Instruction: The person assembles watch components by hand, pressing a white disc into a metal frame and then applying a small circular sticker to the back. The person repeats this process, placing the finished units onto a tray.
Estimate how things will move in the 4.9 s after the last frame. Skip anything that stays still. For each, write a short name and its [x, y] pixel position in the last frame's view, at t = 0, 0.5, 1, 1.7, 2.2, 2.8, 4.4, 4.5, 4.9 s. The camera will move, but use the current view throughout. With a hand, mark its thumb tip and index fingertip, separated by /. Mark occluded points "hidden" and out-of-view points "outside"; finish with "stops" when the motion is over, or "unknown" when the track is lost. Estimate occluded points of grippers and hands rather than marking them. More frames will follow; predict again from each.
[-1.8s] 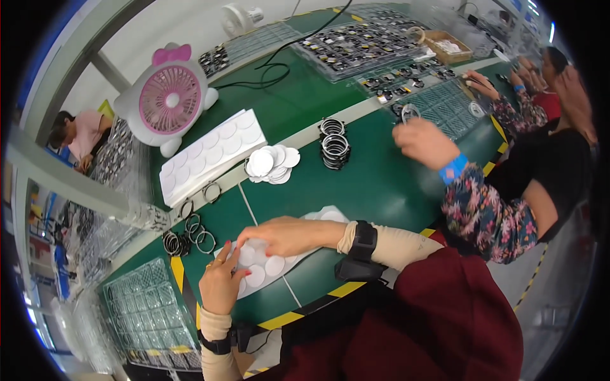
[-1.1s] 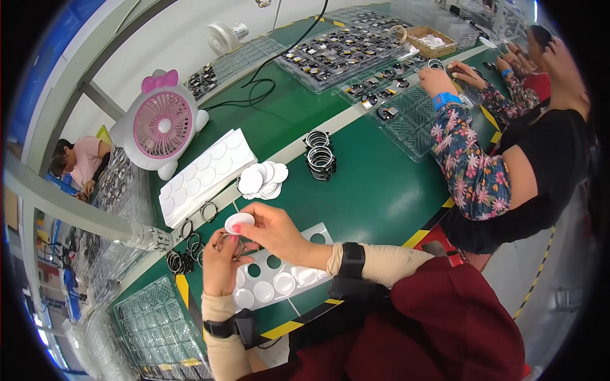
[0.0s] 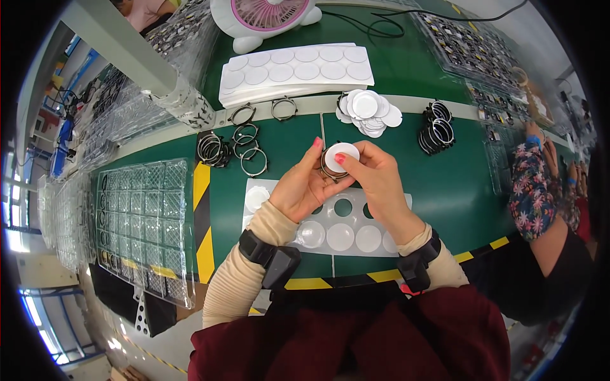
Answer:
white round sticker disc: [341, 156] [340, 157] [340, 156] [340, 157] [341, 161] [340, 163] [368, 100] stops
left hand: [314, 140]/[340, 148] [318, 136]/[340, 146] [321, 137]/[343, 148] [320, 138]/[341, 148] [320, 141]/[340, 150] [320, 145]/[337, 148] [314, 137]/[323, 158] stops
right hand: [342, 157]/[338, 153] [340, 156]/[346, 133] [340, 155]/[349, 134] [340, 155]/[348, 138] [337, 156]/[343, 138] [326, 165]/[324, 146] [373, 103]/[383, 85] [376, 103]/[385, 86] [382, 102]/[387, 98]

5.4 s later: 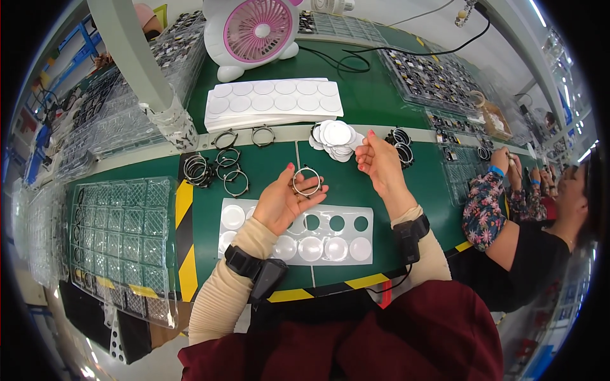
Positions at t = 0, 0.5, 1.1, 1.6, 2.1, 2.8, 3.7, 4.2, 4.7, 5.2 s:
sticker backing sheet: [297, 233] [297, 233] [297, 233] [302, 227] [337, 227] stops
metal watch frame: [307, 181] [308, 181] [381, 190] [408, 193] stops
white round sticker disc: hidden hidden hidden hidden [307, 213] [322, 225] [295, 180] [315, 168] [331, 163] [344, 163]
metal watch frame: [263, 136] [263, 136] [263, 136] [263, 136] [263, 136] [263, 136] [278, 151] [289, 185] [307, 187] [315, 183]
right hand: [368, 134]/[361, 141] [355, 138]/[357, 134] [377, 202]/[389, 188] [311, 219]/[316, 200] [312, 209]/[311, 188] [320, 231]/[317, 221] [296, 188]/[296, 185] [320, 167]/[318, 169] [333, 161]/[327, 160] [344, 163]/[338, 160]

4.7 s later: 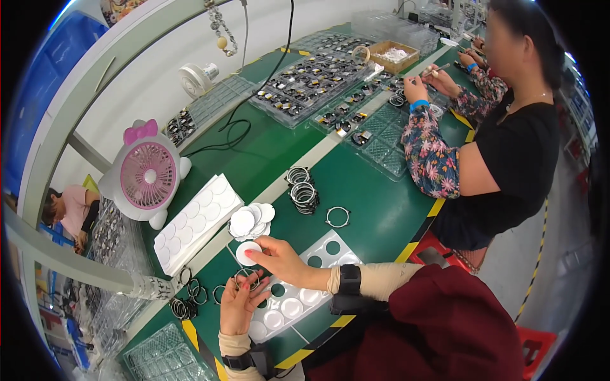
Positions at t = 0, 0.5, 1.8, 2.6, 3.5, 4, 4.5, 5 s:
white round sticker disc: [249, 252] [256, 245] [252, 276] [253, 278] [252, 283] [248, 281] [242, 286] [235, 227]
left hand: [244, 282]/[251, 280] [237, 273]/[253, 261] [235, 271]/[255, 266] [237, 272]/[256, 267] [236, 273]/[254, 270] [232, 275]/[249, 270] [230, 274]/[244, 274] [246, 278]/[254, 283]
right hand: [247, 252]/[246, 251] [258, 245]/[254, 245] [255, 275]/[255, 258] [255, 277]/[256, 265] [250, 283]/[249, 277] [257, 286]/[243, 269] [252, 279]/[246, 269] [254, 254]/[247, 236]

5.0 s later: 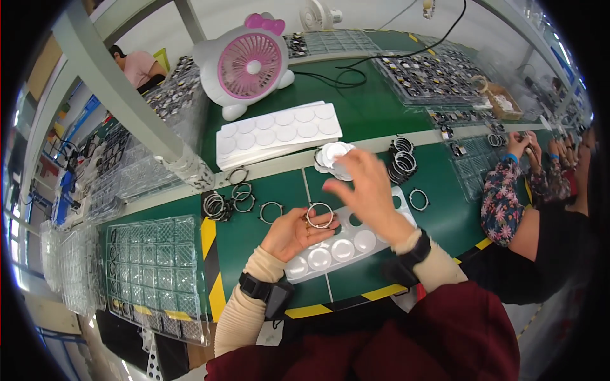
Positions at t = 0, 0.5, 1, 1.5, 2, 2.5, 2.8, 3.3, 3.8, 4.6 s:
sticker backing sheet: [348, 235] [348, 235] [348, 235] [348, 235] [348, 235] [344, 248] [341, 247] [339, 263] stops
metal watch frame: [319, 215] [382, 219] [419, 196] stops
white round sticker disc: [296, 268] [296, 268] [296, 268] [296, 268] [296, 268] [296, 268] [296, 268] [307, 275] [303, 214] [333, 185]
metal watch frame: [272, 212] [272, 212] [272, 212] [272, 212] [272, 212] [272, 212] [272, 212] [272, 212] [278, 217] [312, 206]
left hand: [306, 209]/[314, 217] [331, 235]/[342, 243] [333, 239]/[340, 248] [335, 237]/[342, 247] [338, 237]/[344, 248] [272, 221]/[267, 221] [288, 245]/[288, 257] [271, 231]/[266, 227] [274, 209]/[275, 201] [292, 192]/[321, 193]
right hand: [335, 189]/[340, 169] [389, 232]/[395, 222] [411, 210]/[412, 197] [349, 198]/[351, 182] [356, 168]/[343, 156] [322, 250]/[319, 228] [307, 265]/[300, 243] [300, 286]/[302, 278] [305, 222]/[303, 217] [335, 185]/[328, 183]

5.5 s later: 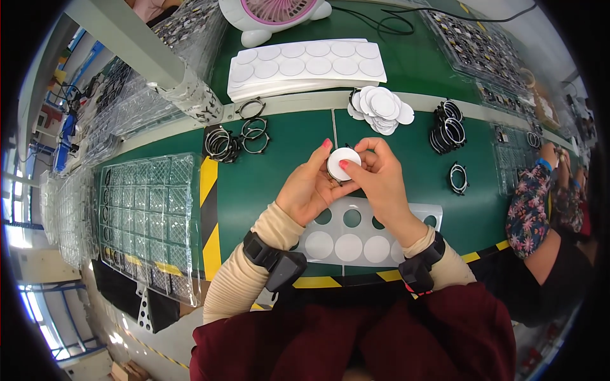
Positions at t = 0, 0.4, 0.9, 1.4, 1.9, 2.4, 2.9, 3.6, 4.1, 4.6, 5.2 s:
white round sticker disc: [344, 164] [344, 164] [347, 168] [340, 164] [344, 168] [330, 163] [382, 108] stops
metal watch frame: [341, 167] [343, 165] [346, 169] [341, 164] [343, 167] [330, 155] [342, 155] [459, 179] stops
small black-rimmed disc: hidden hidden hidden hidden hidden hidden hidden [371, 145] [371, 145] [371, 145] [370, 127]
left hand: [325, 142]/[347, 152] [324, 141]/[347, 153] [327, 143]/[349, 153] [323, 141]/[345, 149] [325, 143]/[346, 154] [315, 138]/[331, 151] [323, 144]/[333, 159] [331, 153]/[348, 155] [349, 191]/[356, 184] [362, 177]/[357, 170] [370, 134]/[362, 120]
right hand: [345, 164]/[354, 150] [347, 164]/[355, 152] [339, 157]/[343, 149] [335, 167]/[334, 155] [338, 176]/[334, 153] [343, 166]/[346, 145] [378, 119]/[386, 96] [441, 190]/[455, 170] [372, 238]/[377, 219] stops

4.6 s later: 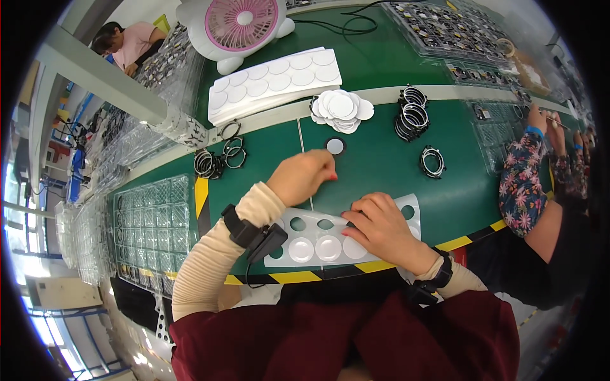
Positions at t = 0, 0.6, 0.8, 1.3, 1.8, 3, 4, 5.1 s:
sticker backing sheet: [341, 234] [342, 234] [342, 234] [342, 235] [343, 202] [348, 217] stops
metal watch frame: [230, 130] [230, 130] [230, 130] [230, 130] [230, 130] hidden [317, 160] [299, 149]
white round sticker disc: hidden hidden [273, 227] [273, 227] [273, 227] [300, 215] [343, 131] [338, 153]
small black-rimmed disc: [335, 146] [331, 129] [335, 87] hidden hidden hidden hidden hidden
left hand: [332, 176]/[327, 171] [334, 135]/[325, 124] [330, 96]/[327, 87] [324, 118]/[333, 107] [259, 153]/[263, 151] [243, 127]/[243, 123] [312, 156]/[326, 153] [277, 134]/[308, 136]

